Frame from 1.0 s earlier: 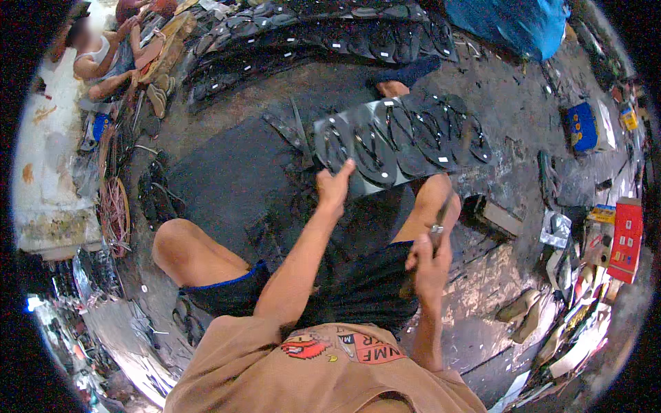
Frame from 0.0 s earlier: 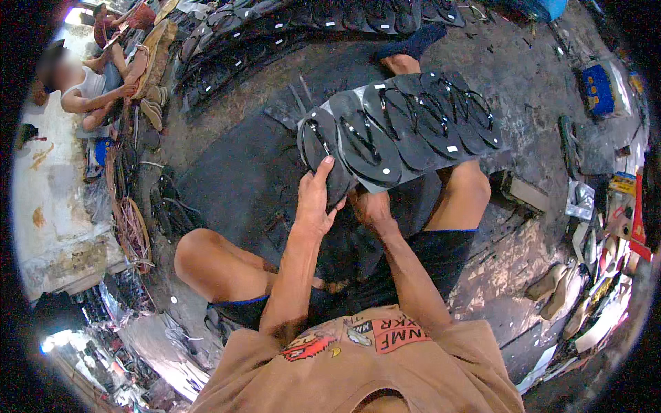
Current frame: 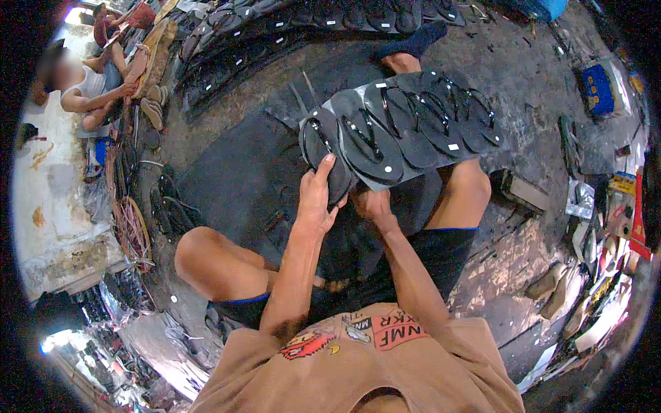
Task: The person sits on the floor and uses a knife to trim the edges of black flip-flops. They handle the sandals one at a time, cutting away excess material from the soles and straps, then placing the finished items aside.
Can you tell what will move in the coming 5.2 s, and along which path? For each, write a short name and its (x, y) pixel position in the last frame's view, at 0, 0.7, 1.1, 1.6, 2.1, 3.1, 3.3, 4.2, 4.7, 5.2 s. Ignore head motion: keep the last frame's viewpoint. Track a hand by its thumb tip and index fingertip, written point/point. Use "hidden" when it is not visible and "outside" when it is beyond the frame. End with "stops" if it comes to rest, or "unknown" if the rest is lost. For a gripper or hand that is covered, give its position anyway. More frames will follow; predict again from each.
long-bladed knife: hidden (335, 70) (371, 269) (292, 243) (304, 150) (282, 214) (263, 226) (267, 129) (287, 241) (274, 243)
sheet of joined black flip-flops: (413, 127) (424, 119) stops
black flip-flop: (324, 153) (305, 187) (293, 281) (301, 296) (193, 218) (267, 228) (267, 229) (280, 239) (294, 290) (304, 299)
left hand: (331, 154)/(334, 164) (321, 238)/(299, 212) (245, 258)/(253, 240) (263, 277)/(264, 262) (199, 263)/(206, 238) (321, 274)/(303, 245) (296, 280)/(282, 257) (308, 293)/(289, 271) (235, 265)/(249, 249) (270, 277)/(268, 255)
right hand: (347, 180)/(350, 166) (313, 130)/(309, 141) (366, 277)/(362, 258) (349, 284)/(355, 271) (326, 179)/(320, 178) (344, 248)/(353, 241) (310, 262)/(320, 259) (277, 187)/(279, 195) (359, 291)/(355, 279) (350, 267)/(348, 244)

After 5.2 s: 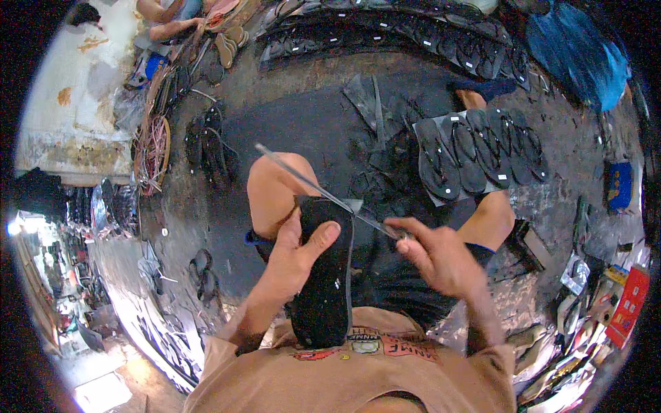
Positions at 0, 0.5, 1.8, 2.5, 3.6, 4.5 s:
long-bladed knife: (336, 200) (391, 122) (492, 234) (496, 266) hidden (395, 60)
sheet of joined black flip-flops: (480, 154) (480, 154) (480, 154) (439, 142) (410, 135) (426, 146)
black flip-flop: (323, 271) (305, 205) (278, 139) (217, 147) stops
black flip-flop: (437, 161) (437, 161) (437, 161) (384, 148) (358, 155) (342, 171)
left hand: (334, 223)/(331, 207) (340, 210)/(332, 182) (306, 170)/(304, 152) (402, 163)/(375, 159) (369, 169)/(360, 170) (354, 234)/(313, 200)
right hand: (401, 243)/(400, 226) (397, 157)/(388, 151) (441, 227)/(439, 226) (492, 264)/(491, 257) (390, 196)/(400, 197) (368, 115)/(357, 119)

